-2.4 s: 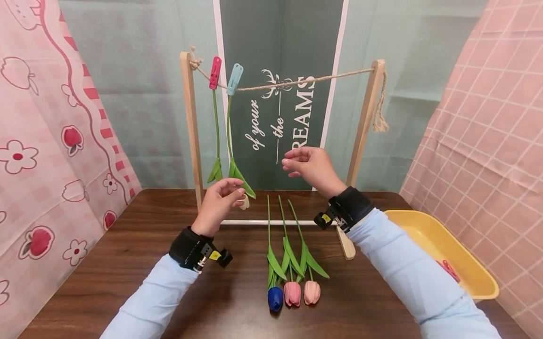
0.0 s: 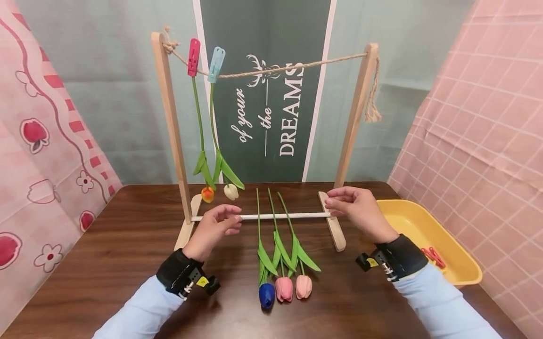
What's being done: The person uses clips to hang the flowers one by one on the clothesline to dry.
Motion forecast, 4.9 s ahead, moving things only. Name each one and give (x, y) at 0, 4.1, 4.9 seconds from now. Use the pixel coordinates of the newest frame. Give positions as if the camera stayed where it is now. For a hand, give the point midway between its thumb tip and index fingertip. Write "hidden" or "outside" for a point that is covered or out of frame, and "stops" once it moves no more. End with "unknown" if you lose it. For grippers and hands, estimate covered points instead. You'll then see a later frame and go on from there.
red clothespin: (434, 256) hidden (411, 201)

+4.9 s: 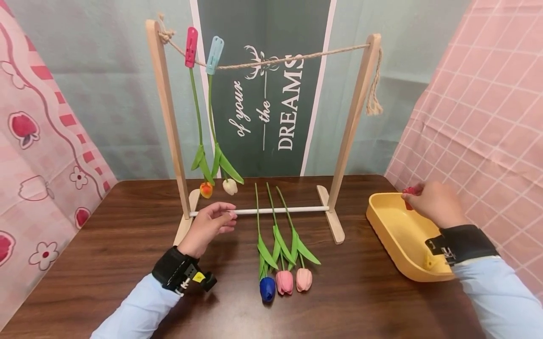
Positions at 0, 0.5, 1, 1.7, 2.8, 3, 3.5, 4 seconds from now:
red clothespin: (411, 196) (390, 189) (367, 189) (333, 191) (322, 193) stops
left hand: (238, 213) (237, 214) (237, 214) (239, 217) (258, 225) (260, 225) (266, 224) (266, 228)
right hand: (414, 201) (394, 190) (372, 189) (339, 190) (327, 193) stops

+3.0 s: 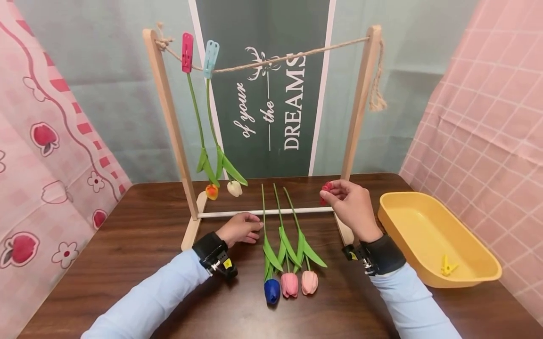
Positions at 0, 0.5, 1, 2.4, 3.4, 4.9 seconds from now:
red clothespin: (326, 192) (326, 192) (323, 194) (320, 195) (317, 189) (283, 116)
blue tulip with green stem: (266, 245) (266, 245) (268, 245) (257, 234) (249, 194) (244, 152)
left hand: (265, 226) (271, 224) (272, 228) (264, 217) (258, 188) (256, 146)
right hand: (330, 192) (330, 192) (328, 194) (325, 196) (322, 189) (287, 112)

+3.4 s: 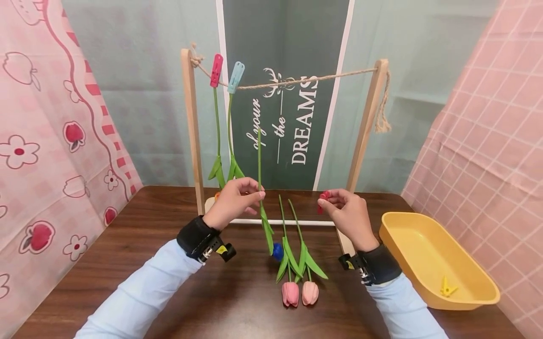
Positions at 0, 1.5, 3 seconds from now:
red clothespin: (323, 201) (300, 131) (260, 66)
blue tulip with green stem: (261, 201) (261, 161) (258, 158)
left hand: (269, 195) (271, 157) (268, 154)
right hand: (329, 201) (304, 128) (263, 56)

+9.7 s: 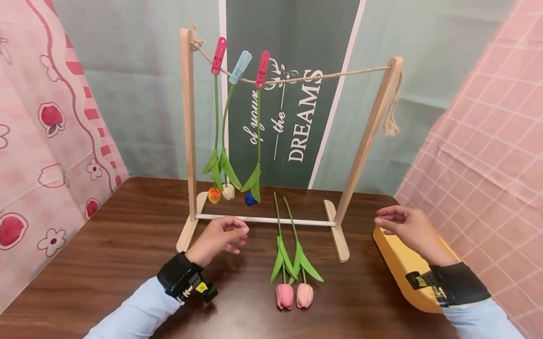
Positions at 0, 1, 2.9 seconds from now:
right hand: (385, 219) (435, 254) unknown

